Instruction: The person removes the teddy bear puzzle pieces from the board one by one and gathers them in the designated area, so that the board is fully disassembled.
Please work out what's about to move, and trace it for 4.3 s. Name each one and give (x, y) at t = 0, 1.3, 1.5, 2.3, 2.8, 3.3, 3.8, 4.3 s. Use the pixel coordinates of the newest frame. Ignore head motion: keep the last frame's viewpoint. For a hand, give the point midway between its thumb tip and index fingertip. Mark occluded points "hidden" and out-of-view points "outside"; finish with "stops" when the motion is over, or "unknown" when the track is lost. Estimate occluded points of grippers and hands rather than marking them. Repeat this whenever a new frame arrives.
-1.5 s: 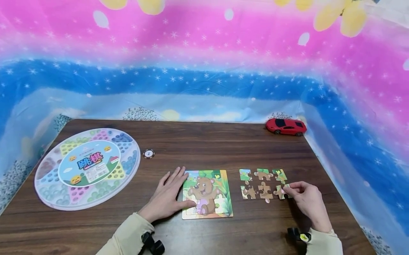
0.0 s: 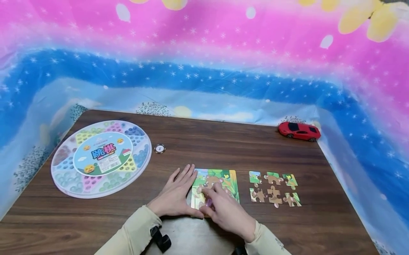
yellow-green corner puzzle piece with bear foot: (199, 205) (202, 204) (202, 203) (257, 210) (259, 215) stops
right hand: (198, 194) (197, 197) (197, 198) (250, 201) (254, 208) (253, 206) (250, 199) (215, 199)

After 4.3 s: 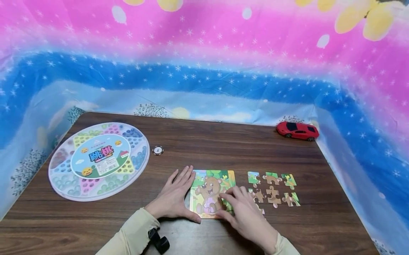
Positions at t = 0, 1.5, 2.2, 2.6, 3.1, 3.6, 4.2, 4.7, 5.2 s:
pink and brown bear belly puzzle piece: (213, 207) (213, 207) (213, 206) (213, 206) (213, 205) (224, 203) (263, 197) (279, 213) (278, 215)
right hand: (214, 200) (211, 204) (210, 204) (210, 205) (209, 202) (218, 196) (256, 192) (271, 205) (271, 207)

